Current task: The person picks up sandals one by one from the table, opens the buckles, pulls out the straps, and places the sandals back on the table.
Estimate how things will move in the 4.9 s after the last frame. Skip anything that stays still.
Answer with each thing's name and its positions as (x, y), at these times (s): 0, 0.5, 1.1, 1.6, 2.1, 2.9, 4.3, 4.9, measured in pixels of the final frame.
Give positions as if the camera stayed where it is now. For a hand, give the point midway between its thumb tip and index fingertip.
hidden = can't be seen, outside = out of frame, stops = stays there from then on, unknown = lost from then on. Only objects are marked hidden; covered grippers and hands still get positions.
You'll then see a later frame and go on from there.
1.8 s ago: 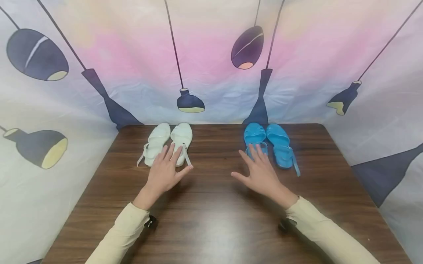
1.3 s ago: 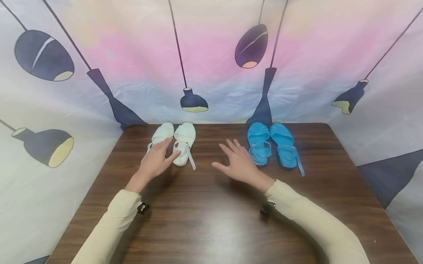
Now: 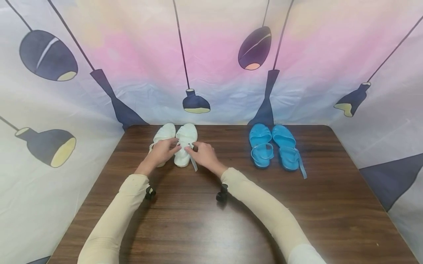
white sandal: (185, 144) (185, 145) (185, 146) (190, 149) (201, 151) (226, 167) (231, 179) (231, 178)
left hand: (174, 143) (174, 144) (177, 143) (181, 142) (192, 144) (218, 164) (235, 178) (236, 184)
right hand: (184, 145) (181, 149) (181, 150) (186, 150) (200, 152) (228, 171) (235, 184) (237, 187)

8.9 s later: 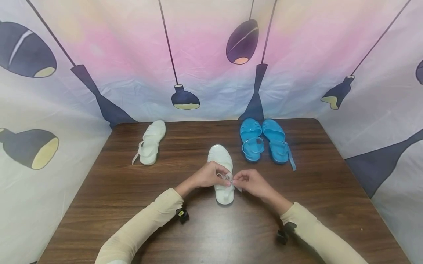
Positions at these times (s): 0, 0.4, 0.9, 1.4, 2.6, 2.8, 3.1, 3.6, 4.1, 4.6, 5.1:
right hand: (228, 183) (228, 184) (228, 184) (228, 183) (228, 185) (227, 183) (230, 180) (230, 182) (229, 182) (230, 181) (235, 175)

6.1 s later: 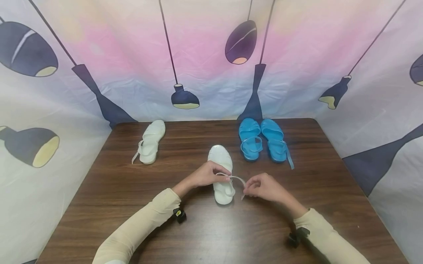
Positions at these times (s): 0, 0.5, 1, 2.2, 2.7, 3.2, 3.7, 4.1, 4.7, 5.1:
left hand: (225, 179) (220, 173) (222, 175) (223, 176) (218, 173) (223, 175) (219, 173) (219, 176) (220, 176) (223, 178)
right hand: (239, 191) (227, 177) (224, 179) stops

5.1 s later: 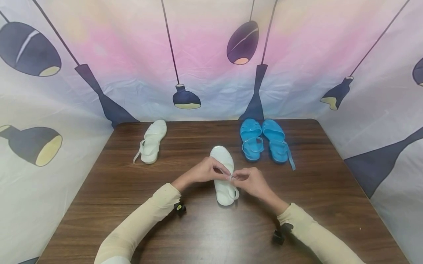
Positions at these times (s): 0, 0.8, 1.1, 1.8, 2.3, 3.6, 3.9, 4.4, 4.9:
left hand: (224, 178) (224, 179) (221, 178) (214, 174) (220, 168) (212, 183) (215, 187) (214, 186) (209, 178)

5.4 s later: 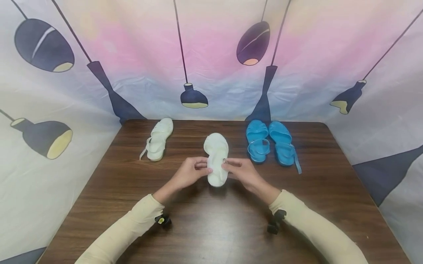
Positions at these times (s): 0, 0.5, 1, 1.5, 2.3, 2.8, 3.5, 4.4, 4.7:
white sandal: (217, 160) (205, 146) (192, 135) (185, 134) (183, 138) (183, 139) (184, 140) (183, 141) hidden
white sandal: (159, 139) (159, 139) (159, 139) (159, 139) (159, 139) (158, 139) (157, 139) (164, 131) (180, 137)
left hand: (206, 166) (195, 151) (181, 139) (150, 130) (145, 139) (144, 139) (142, 137) (148, 129) (163, 133)
right hand: (217, 163) (206, 147) (192, 135) (185, 134) (181, 138) (182, 139) (186, 137) (178, 131) (182, 133)

